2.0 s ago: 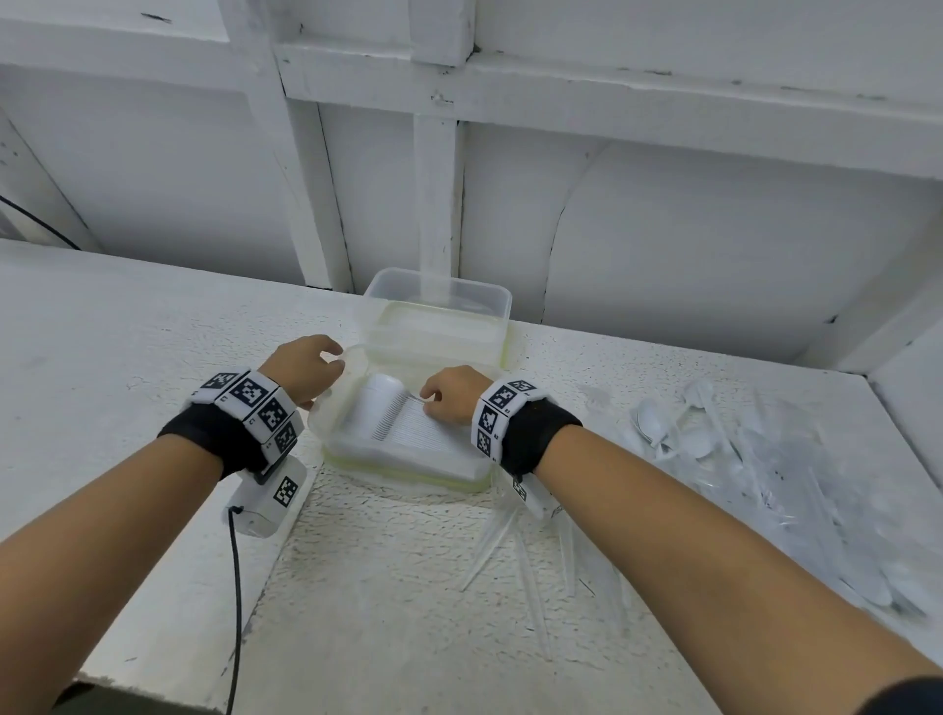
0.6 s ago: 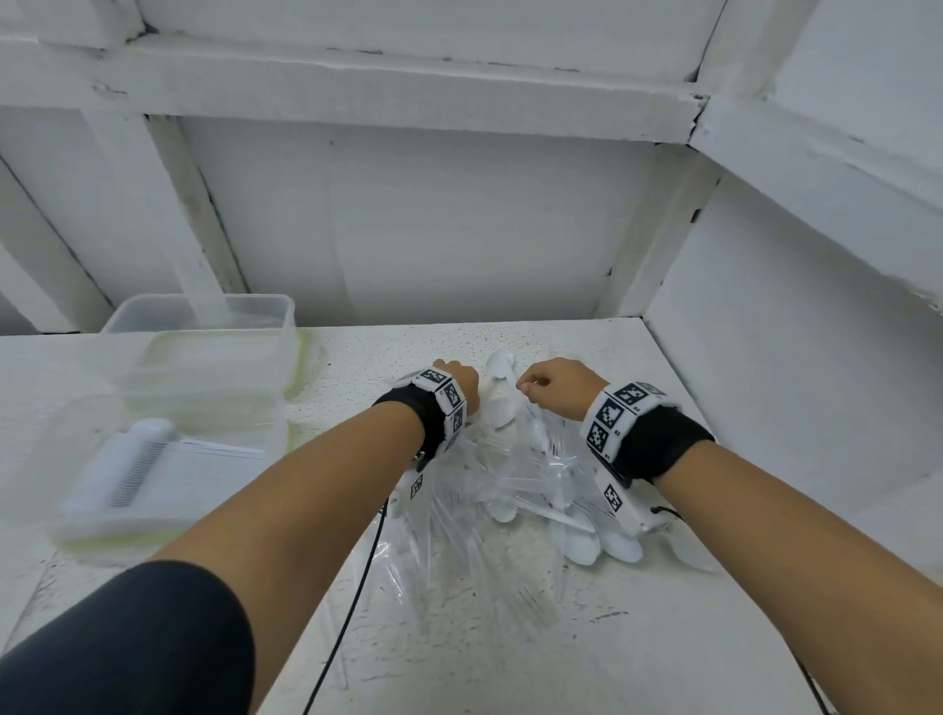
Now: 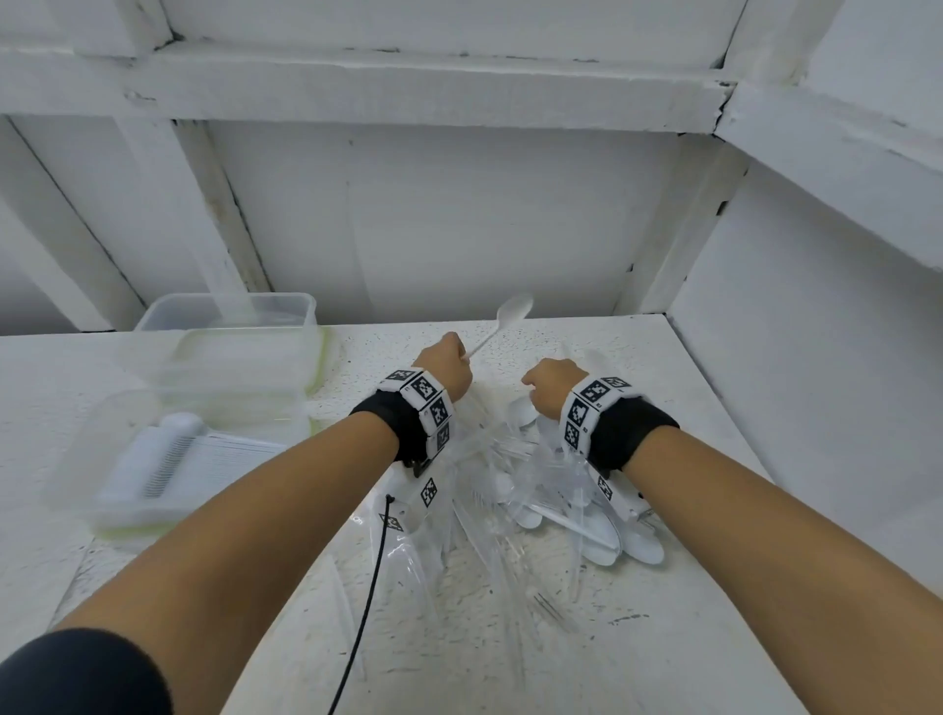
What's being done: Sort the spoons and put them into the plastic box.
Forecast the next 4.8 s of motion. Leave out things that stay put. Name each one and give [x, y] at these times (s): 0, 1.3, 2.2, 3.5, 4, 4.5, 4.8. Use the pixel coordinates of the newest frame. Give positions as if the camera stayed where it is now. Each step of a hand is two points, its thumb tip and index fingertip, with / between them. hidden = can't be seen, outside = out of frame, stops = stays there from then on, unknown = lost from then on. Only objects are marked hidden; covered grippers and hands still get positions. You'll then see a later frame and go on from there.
white plastic spoon: [498, 324] [469, 369] [441, 345] [474, 366] [454, 328] [335, 278] [342, 283]
bunch of white plastic spoons: hidden [532, 325] [475, 356] [491, 351] [483, 360] [477, 368] [473, 372]
left hand: [459, 353]/[460, 356] [441, 397]/[439, 400] [413, 380]/[418, 389] [463, 389]/[444, 397] [424, 353]/[428, 362] [354, 331]/[353, 329] [364, 313]/[368, 318]
right hand: [538, 386]/[529, 388] [509, 314]/[526, 294] [472, 379]/[474, 372] [486, 358]/[495, 367] [507, 361]/[504, 357] [466, 391]/[473, 394] [480, 387]/[486, 377]

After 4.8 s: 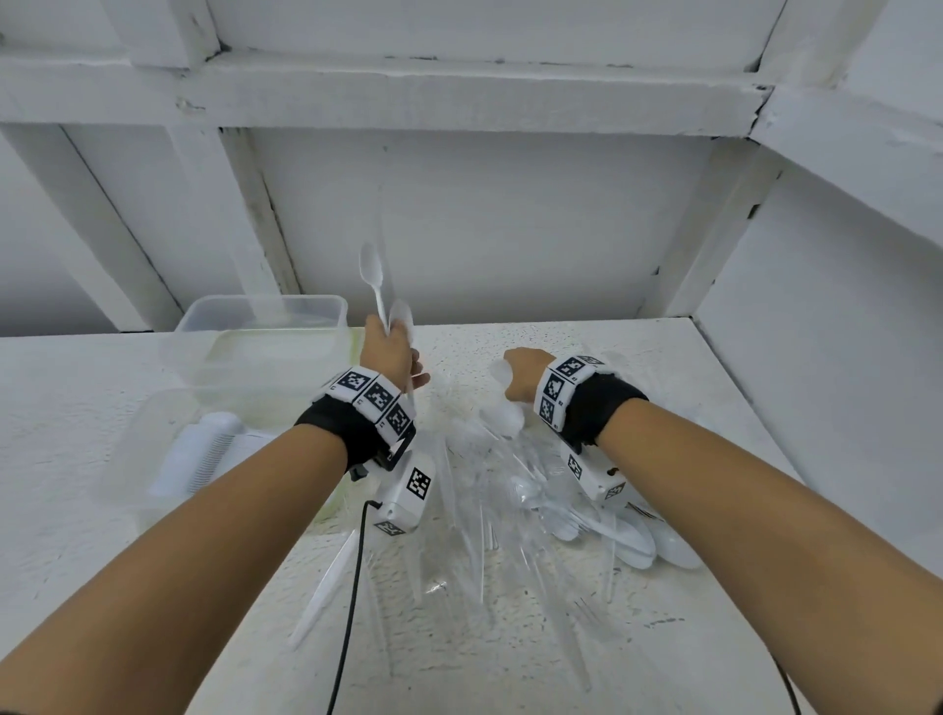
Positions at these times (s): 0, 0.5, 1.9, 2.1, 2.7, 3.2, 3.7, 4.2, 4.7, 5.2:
white plastic spoon: [376, 286] [475, 333] [505, 344] [490, 305] [427, 298] [384, 359] [414, 414] [412, 455] hidden hidden
white plastic spoon: [405, 339] [468, 349] [483, 365] [466, 335] [385, 353] [359, 440] [363, 474] [320, 451] hidden hidden
bunch of white plastic spoons: [501, 374] [514, 375] [568, 345] [558, 342] [462, 393] [466, 413] [462, 417] [467, 429] [402, 497] [417, 474]
left hand: [397, 315]/[400, 321] [473, 364]/[466, 376] [471, 377]/[464, 380] [461, 339]/[459, 347] [425, 364]/[416, 376] [373, 402]/[400, 432] [390, 441]/[424, 478] [333, 415]/[358, 427] [426, 469]/[431, 481] [398, 427]/[430, 451]
right hand: [508, 390]/[513, 379] [515, 392]/[516, 380] [571, 325]/[578, 319] [556, 321]/[574, 324] [443, 390]/[451, 376] [456, 373]/[470, 376] [452, 374]/[472, 394] [465, 380]/[484, 400] [407, 434]/[443, 447] [440, 420]/[448, 429]

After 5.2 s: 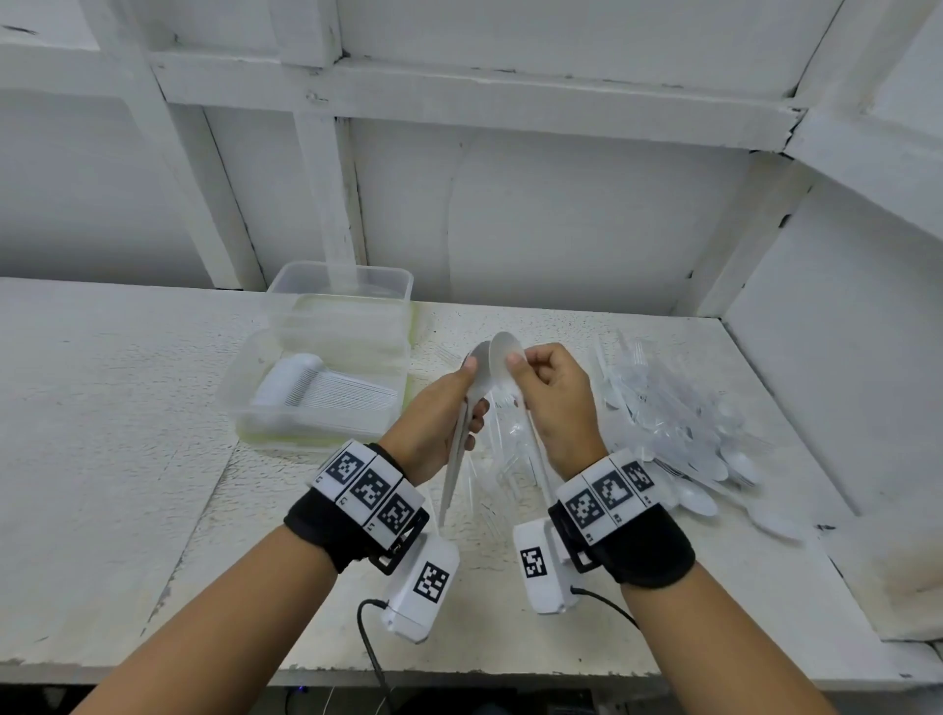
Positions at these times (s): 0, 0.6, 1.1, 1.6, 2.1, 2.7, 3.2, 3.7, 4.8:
bunch of white plastic spoons: [486, 395] [473, 403] [445, 385] [439, 394] [413, 373] [377, 343] [354, 355] [356, 362] [362, 363]
left hand: [474, 355]/[497, 380] [471, 361]/[495, 385] [434, 345]/[453, 372] [400, 330]/[423, 343] [378, 326]/[402, 346] [285, 341]/[296, 339] [309, 352]/[311, 359] [305, 356]/[309, 365] [314, 373]/[316, 369]
right hand: [509, 353]/[515, 359] [485, 370]/[501, 368] [449, 412]/[445, 385] [446, 413]/[434, 390] [435, 397]/[428, 367] [403, 346]/[406, 349] [396, 342]/[388, 350] [392, 343]/[393, 356] [396, 350]/[398, 362]

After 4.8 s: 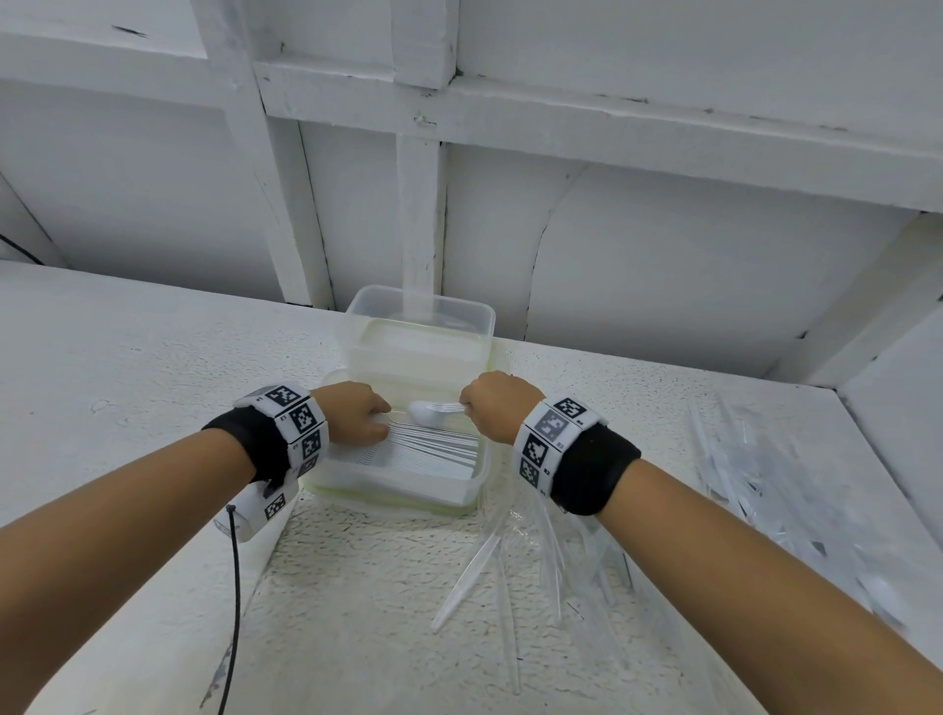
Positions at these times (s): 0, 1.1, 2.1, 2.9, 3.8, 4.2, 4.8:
bunch of white plastic spoons: [438, 410] [402, 410] [399, 416] hidden hidden hidden hidden
white plastic spoon: hidden hidden hidden hidden hidden [735, 565] [759, 546]
left hand: [388, 418]/[387, 410] [370, 405]/[376, 406] [326, 383]/[325, 395] [637, 523]/[639, 515] [655, 593]/[632, 576] [708, 587]/[716, 567] [709, 581]/[690, 579]
right hand: [478, 403]/[478, 414] [442, 398]/[433, 405] [440, 414]/[439, 415] [726, 592]/[712, 565] [761, 603]/[735, 572] [785, 578]/[764, 558] [755, 580]/[747, 578]

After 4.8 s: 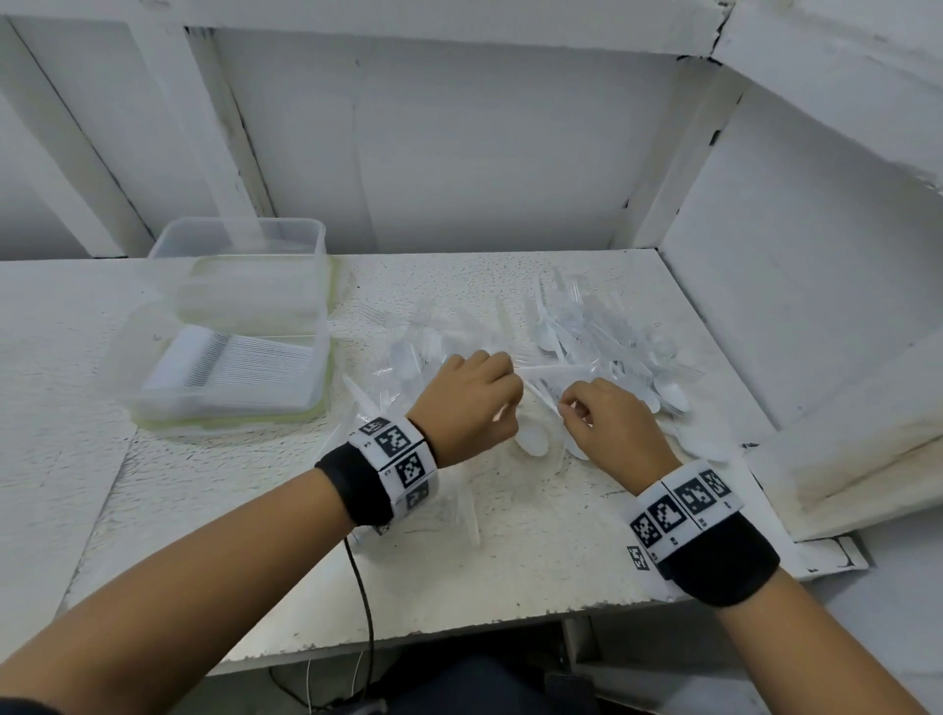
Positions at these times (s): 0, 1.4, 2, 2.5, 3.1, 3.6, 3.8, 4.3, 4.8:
white plastic spoon: [548, 370] [397, 330] [422, 325] [446, 312] [443, 310] [447, 323] [440, 325] stops
bunch of white plastic spoons: hidden [541, 334] [526, 359] [548, 349] [533, 355] [486, 326] [430, 330] [479, 313] [448, 468]
left hand: [511, 408]/[502, 413] [404, 342]/[415, 344] [415, 342]/[405, 365] [442, 336]/[423, 342] [452, 344]/[426, 343] [442, 352]/[433, 342] [414, 356]/[412, 345] [416, 335]/[416, 342] [444, 345]/[413, 344]
right hand: [560, 403]/[560, 405] [539, 334]/[550, 309] [539, 368]/[542, 383] [538, 366]/[535, 366] [528, 372]/[524, 385] [497, 348]/[490, 364] [448, 347]/[444, 354] [485, 334]/[482, 343] [472, 497]/[451, 484]

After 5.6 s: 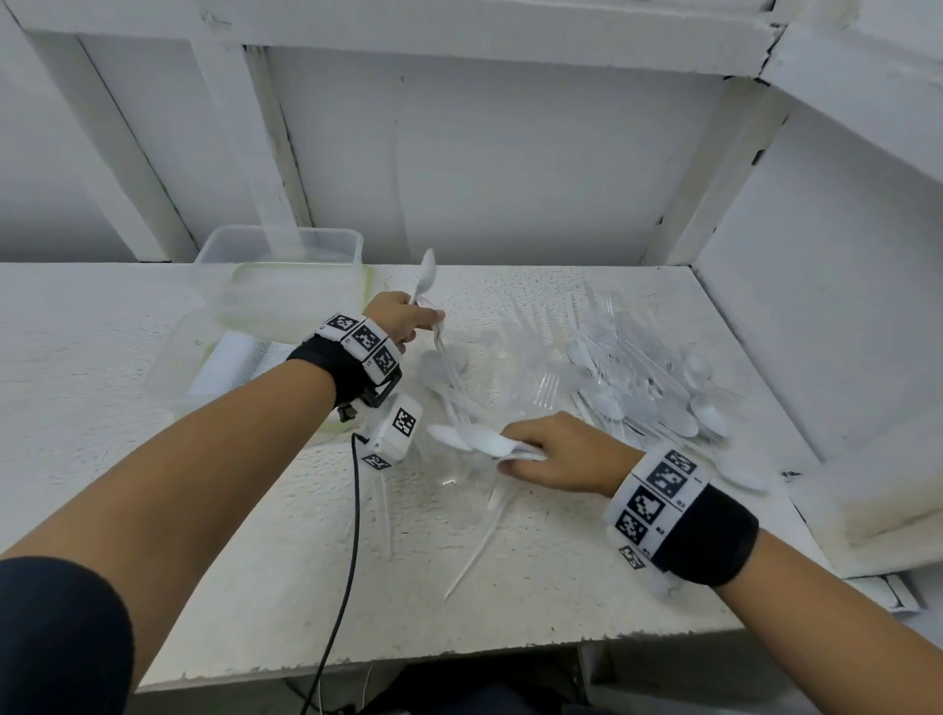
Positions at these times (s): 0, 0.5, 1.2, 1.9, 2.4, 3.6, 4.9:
white plastic spoon: [423, 283] [404, 253] [402, 268] [425, 290] [446, 313] [370, 189] [441, 388]
bunch of white plastic spoons: [489, 444] [513, 303] [478, 327] [455, 336] [495, 281] [497, 254] [496, 320]
left hand: [441, 320]/[427, 319] [415, 267]/[426, 284] [421, 303]/[419, 309] [421, 317]/[416, 337] [423, 353]/[414, 359] [397, 239]/[398, 250] [434, 359]/[442, 361]
right hand: [499, 463]/[502, 465] [507, 330]/[499, 344] [490, 365]/[496, 369] [467, 355]/[479, 361] [497, 313]/[497, 313] [504, 293]/[493, 300] [461, 343]/[457, 355]

